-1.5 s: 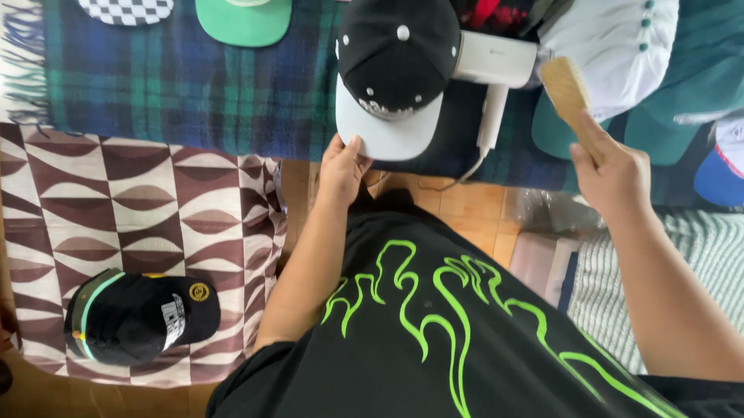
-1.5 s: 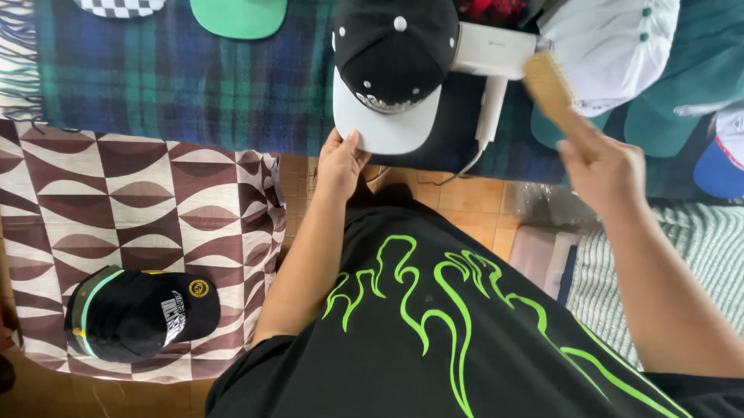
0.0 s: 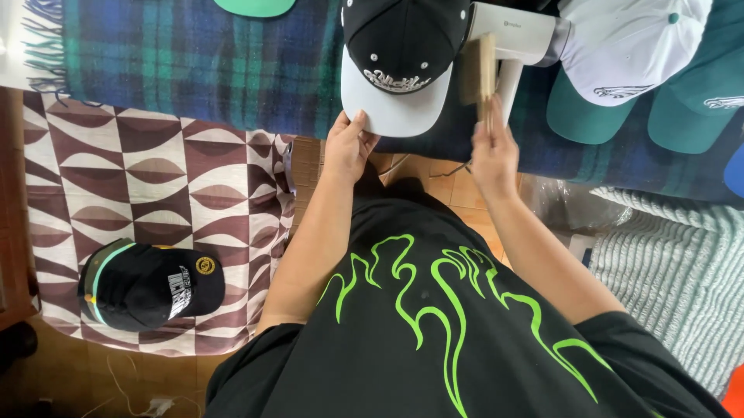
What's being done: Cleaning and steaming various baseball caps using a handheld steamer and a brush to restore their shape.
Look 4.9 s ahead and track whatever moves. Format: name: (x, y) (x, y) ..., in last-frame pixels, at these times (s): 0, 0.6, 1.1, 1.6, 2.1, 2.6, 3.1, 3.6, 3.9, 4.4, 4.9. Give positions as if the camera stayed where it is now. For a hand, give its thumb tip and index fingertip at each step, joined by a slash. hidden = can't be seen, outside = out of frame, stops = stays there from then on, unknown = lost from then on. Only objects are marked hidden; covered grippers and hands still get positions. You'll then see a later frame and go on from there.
wooden brush: (486, 88) (343, 81) (493, 118) (537, 123) (539, 129) stops
white handheld steamer: (513, 44) (513, 44) (513, 44) (513, 44) (510, 43) (547, 67) (503, 89) (506, 43) outside outside outside
left hand: (360, 112)/(360, 104) (351, 117)/(355, 106) (351, 119)/(355, 107) (350, 116)/(354, 107) (349, 118)/(349, 116) (344, 104)/(341, 95) (360, 95)/(354, 81) (355, 88)/(357, 80) (351, 91)/(358, 80) (340, 98)/(343, 98) (339, 108)/(344, 103)
right hand: (484, 125)/(495, 98) (353, 110)/(336, 76) (486, 166)/(499, 132) (530, 150)/(538, 142) (477, 103)/(525, 64) (498, 126)/(523, 101) (459, 128)/(482, 119) (472, 110)/(507, 86) (479, 69)/(536, 43) (425, 18)/outside outside

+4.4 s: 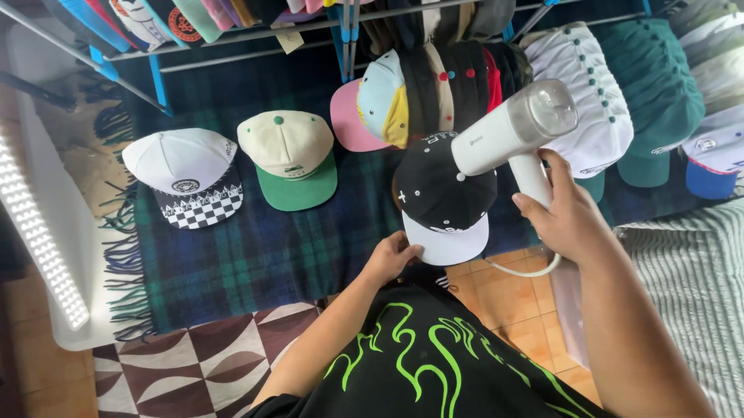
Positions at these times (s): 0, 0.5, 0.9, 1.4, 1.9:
white handheld steamer: (516, 135) (497, 112) (459, 130) (407, 165) (360, 213)
right hand: (519, 199)/(539, 153) (515, 166)/(529, 124) (490, 184)/(489, 141) (454, 195)/(430, 156) (407, 228)/(375, 205)

